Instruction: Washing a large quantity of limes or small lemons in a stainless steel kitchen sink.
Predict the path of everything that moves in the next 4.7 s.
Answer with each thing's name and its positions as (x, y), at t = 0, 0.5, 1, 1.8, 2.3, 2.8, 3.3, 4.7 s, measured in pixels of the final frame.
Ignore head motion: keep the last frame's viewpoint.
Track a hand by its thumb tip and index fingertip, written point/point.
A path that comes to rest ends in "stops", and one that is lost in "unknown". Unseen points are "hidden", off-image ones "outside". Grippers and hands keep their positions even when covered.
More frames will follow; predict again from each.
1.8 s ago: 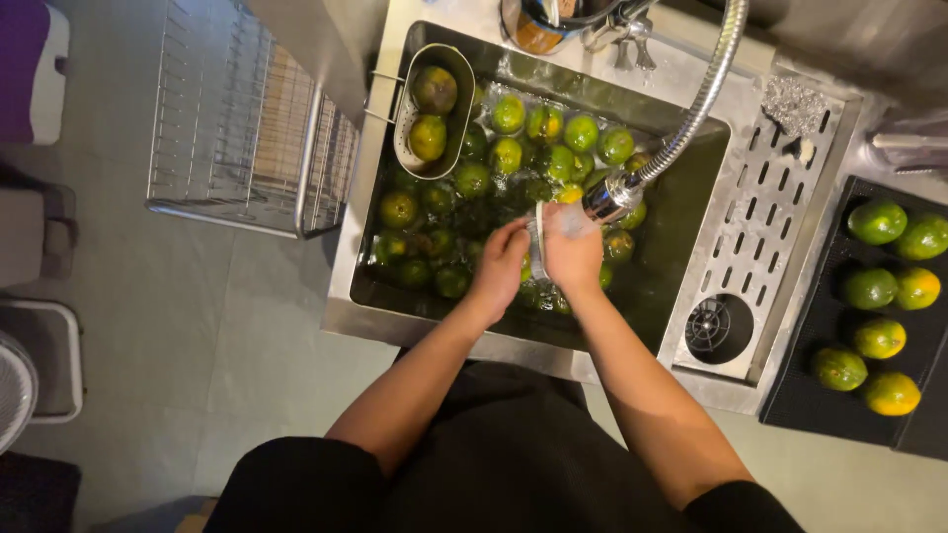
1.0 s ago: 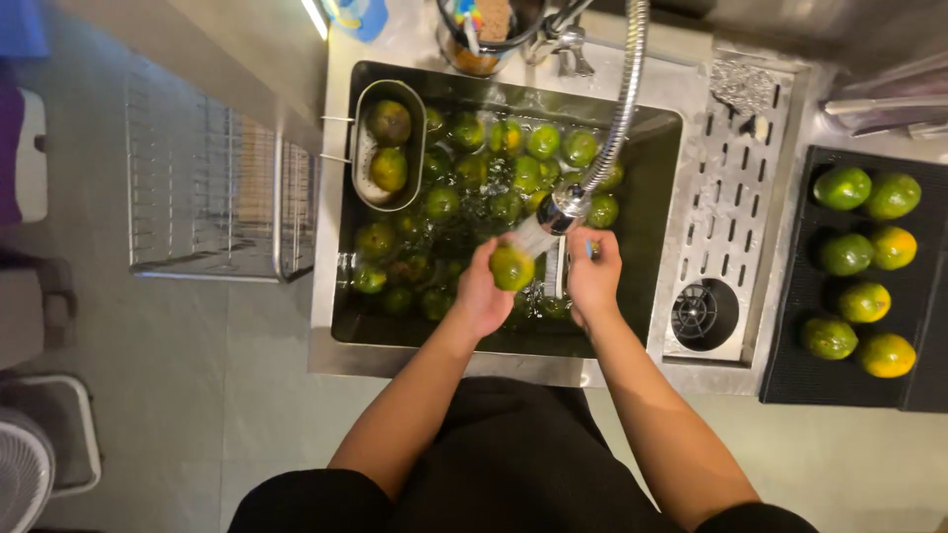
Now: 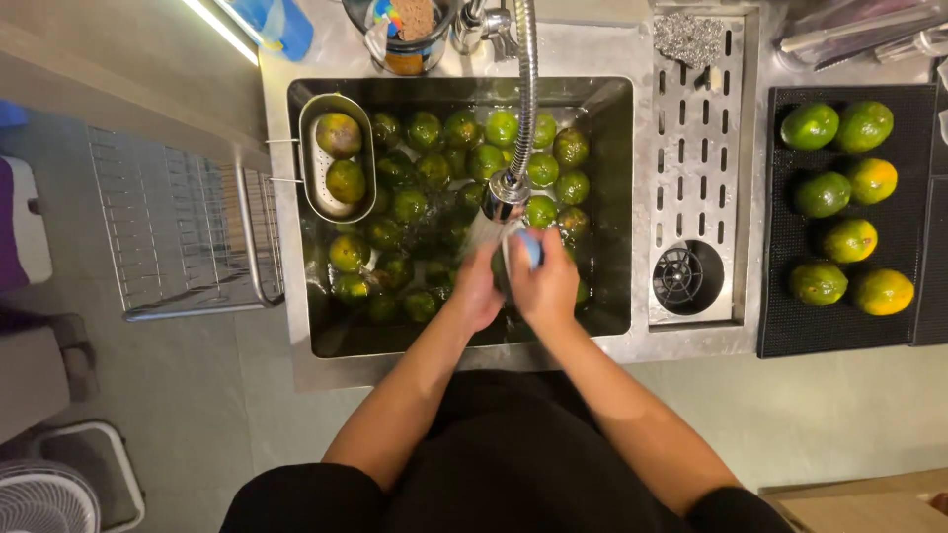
blue and white scrub brush: (518, 255) (508, 261) (695, 204) (688, 217) (688, 217) (688, 217) (688, 217) (573, 233)
yellow-green lime: (499, 271) (500, 261) (500, 250) (551, 273) (615, 276) (930, 239) (889, 239) (889, 239)
left hand: (498, 236)/(515, 229) (476, 234)/(497, 227) (517, 272)/(508, 220) (579, 306)/(586, 242) (622, 316)/(627, 230) (489, 264)/(480, 241) (524, 211)/(505, 176) (456, 220)/(485, 219)
right hand: (520, 237)/(534, 233) (507, 246)/(520, 240) (686, 197)/(718, 188) (576, 297)/(580, 248) (619, 306)/(646, 248) (900, 227)/outside (742, 262)/(768, 246) (572, 235)/(584, 206)

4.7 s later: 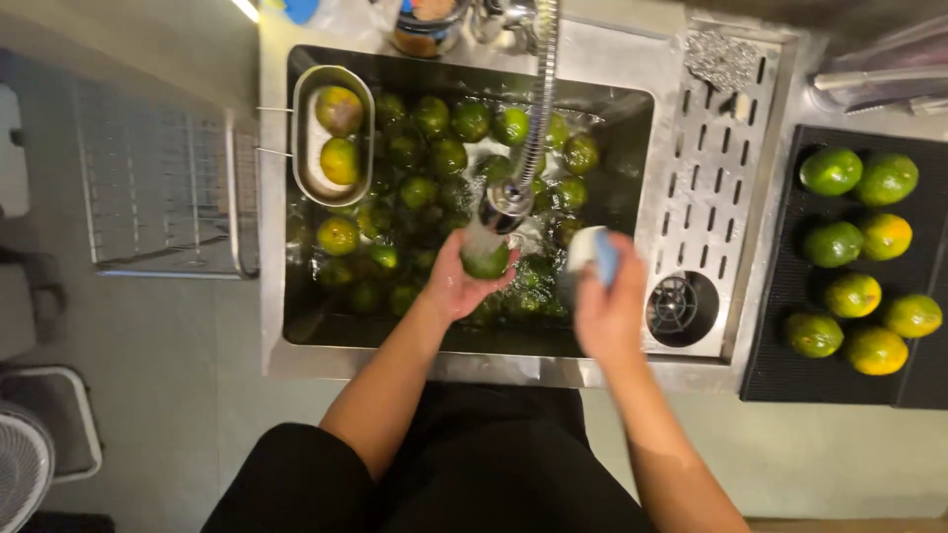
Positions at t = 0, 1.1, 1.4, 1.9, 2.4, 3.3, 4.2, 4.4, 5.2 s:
blue and white scrub brush: (590, 259) (577, 276) (514, 247) (571, 199) (722, 228) (699, 242) (697, 238) (664, 227) (495, 236)
green lime: (484, 256) (499, 264) (508, 266) (523, 268) (546, 229) outside outside stops
small green lime: hidden hidden hidden hidden hidden hidden (507, 238) (480, 254) (485, 264)
left hand: (471, 226)/(500, 229) (491, 244)/(506, 238) (501, 237)/(521, 235) (516, 234)/(536, 237) (545, 202)/(549, 208) (509, 287)/(489, 235) (526, 249)/(515, 218) (466, 224)/(491, 223) (467, 236)/(471, 230)
right hand: (592, 267)/(610, 239) (595, 257)/(589, 252) (512, 238)/(528, 229) (602, 200)/(623, 192) (764, 246)/(825, 239) (926, 254)/outside (698, 241)/(755, 232) (664, 232)/(696, 216) (473, 222)/(493, 218)

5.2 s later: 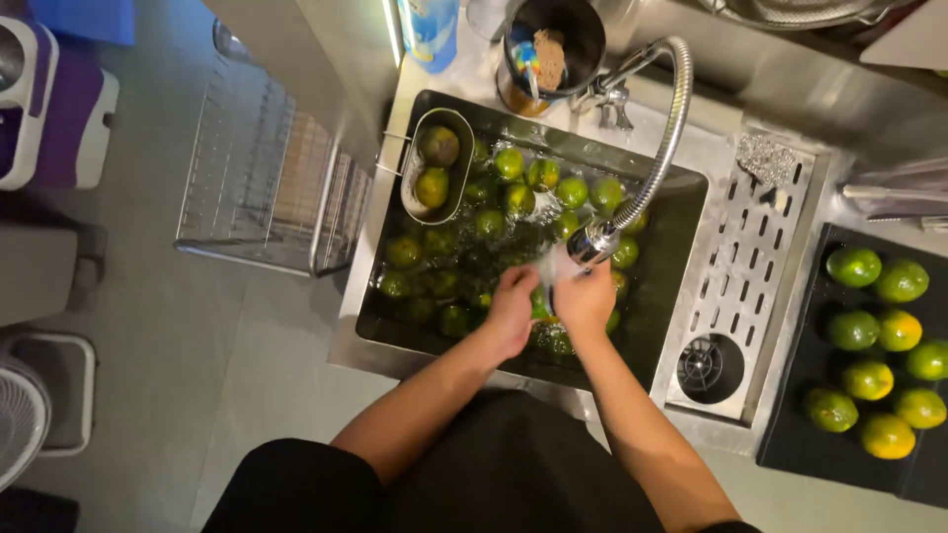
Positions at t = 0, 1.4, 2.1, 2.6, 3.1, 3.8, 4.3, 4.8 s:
blue and white scrub brush: (554, 278) (667, 279) (768, 369) (768, 369) (768, 369) (749, 305) (573, 303) (595, 313)
small green lime: (539, 302) (578, 292) (695, 375) (894, 504) hidden hidden hidden hidden
left hand: (530, 273)/(531, 269) (561, 260)/(576, 266) (632, 388)/(654, 337) (532, 305)/(527, 287) (552, 319)/(536, 280) (591, 272)/(595, 265) (573, 261)/(583, 253) (579, 278)/(580, 261)
right hand: (550, 260)/(565, 260) (667, 270)/(687, 270) (651, 374)/(674, 347) (857, 483)/(878, 498) (755, 370)/(783, 364) (747, 290)/(760, 276) (578, 284)/(590, 260) (593, 273)/(596, 279)

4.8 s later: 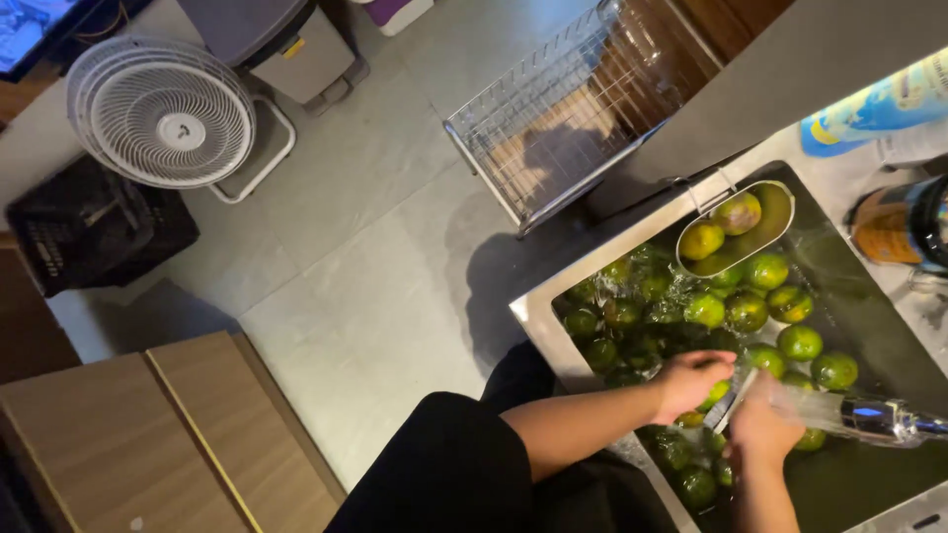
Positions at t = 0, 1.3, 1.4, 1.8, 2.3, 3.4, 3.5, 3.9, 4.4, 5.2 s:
blue and white scrub brush: (736, 401) (693, 387) (700, 386) (669, 383) (672, 419) (786, 518) (770, 522) stops
large green lime: (713, 391) (650, 394) (652, 368) (640, 361) (625, 353) (633, 356) (641, 371) outside outside outside
left hand: (729, 364)/(734, 353) (687, 355)/(690, 366) (689, 339)/(693, 354) (687, 344)/(683, 348) (663, 327)/(671, 344) (673, 389)/(679, 344) (679, 413)/(681, 364) (677, 475)/(705, 452) (627, 425)/(659, 391) (715, 375)/(714, 388)
right hand: (758, 371)/(745, 378) (724, 368)/(726, 370) (724, 385)/(721, 386) (706, 378)/(705, 386) (734, 412)/(733, 401) (832, 522)/outside (825, 516)/outside outside outside outside

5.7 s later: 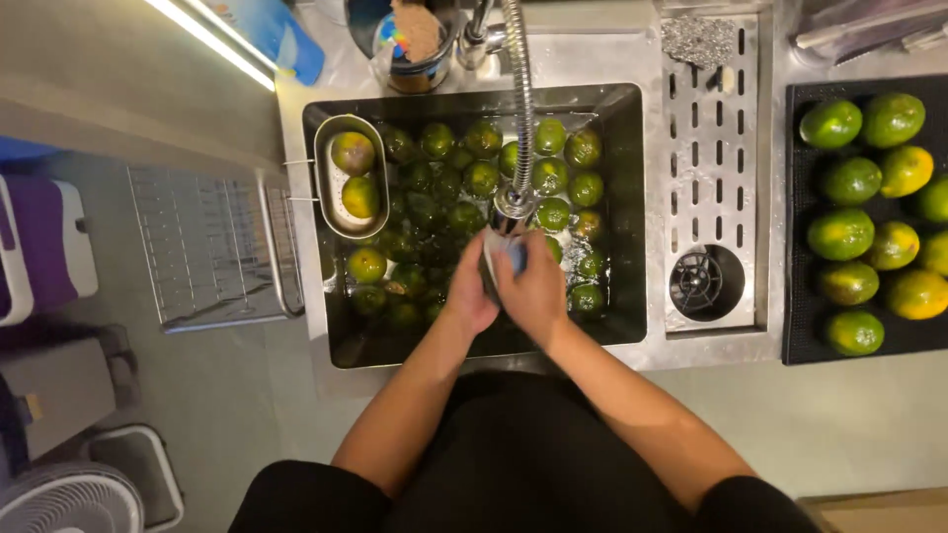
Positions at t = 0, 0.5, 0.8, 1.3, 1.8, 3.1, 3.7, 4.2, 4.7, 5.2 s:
blue and white scrub brush: (504, 259) (523, 256) (540, 288) (562, 245) (607, 269) (606, 308) (590, 294) (524, 240) (492, 264) (570, 263)
olive-yellow lime: (493, 263) (483, 265) (468, 262) (463, 259) (433, 248) (358, 135) stops
bright green lime: hidden hidden hidden hidden hidden hidden (504, 271) (502, 290) (501, 273) (499, 255)
left hand: (481, 235)/(503, 231) (470, 244)/(488, 238) (449, 243)/(465, 237) (443, 244)/(456, 229) (435, 262)/(424, 223) (468, 230)/(468, 211) (491, 262)/(506, 246) (485, 257)/(501, 260) (474, 236)/(494, 239) (480, 228)/(511, 231)
right hand: (502, 248)/(524, 236) (514, 247)/(526, 239) (518, 274)/(533, 267) (542, 230)/(561, 224) (586, 254)/(604, 248) (583, 289)/(604, 280) (594, 274)/(600, 270) (516, 236)/(529, 229) (494, 253)/(507, 244) (573, 235)/(578, 238)

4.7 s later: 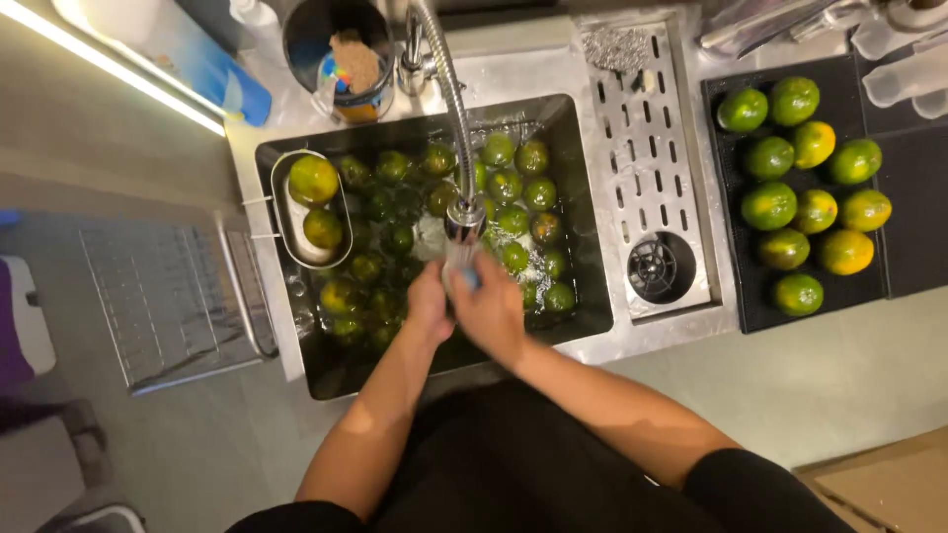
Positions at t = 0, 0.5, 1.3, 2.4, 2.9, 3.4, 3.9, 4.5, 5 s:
blue and white scrub brush: (459, 278) (538, 267) (524, 243) (541, 275) (495, 261) (606, 205) (645, 209) stops
bright green lime: (470, 286) (465, 269) (489, 279) (474, 269) (465, 269) (483, 267) (479, 277) (913, 329) (875, 292)
left hand: (439, 255)/(459, 255) (443, 246)/(472, 244) (468, 249)/(491, 246) (448, 246)/(479, 249) (457, 241)/(477, 233) (459, 240)/(476, 238) (455, 258)/(474, 255) (484, 276)/(440, 238) (441, 291)/(393, 254)
right hand: (458, 266)/(470, 256) (531, 239)/(537, 242) (506, 234)/(520, 230) (535, 252)/(540, 245) (493, 241)/(503, 239) (596, 191)/(617, 188) (527, 282)/(533, 227) (882, 295)/(926, 322) (846, 276)/(898, 292)

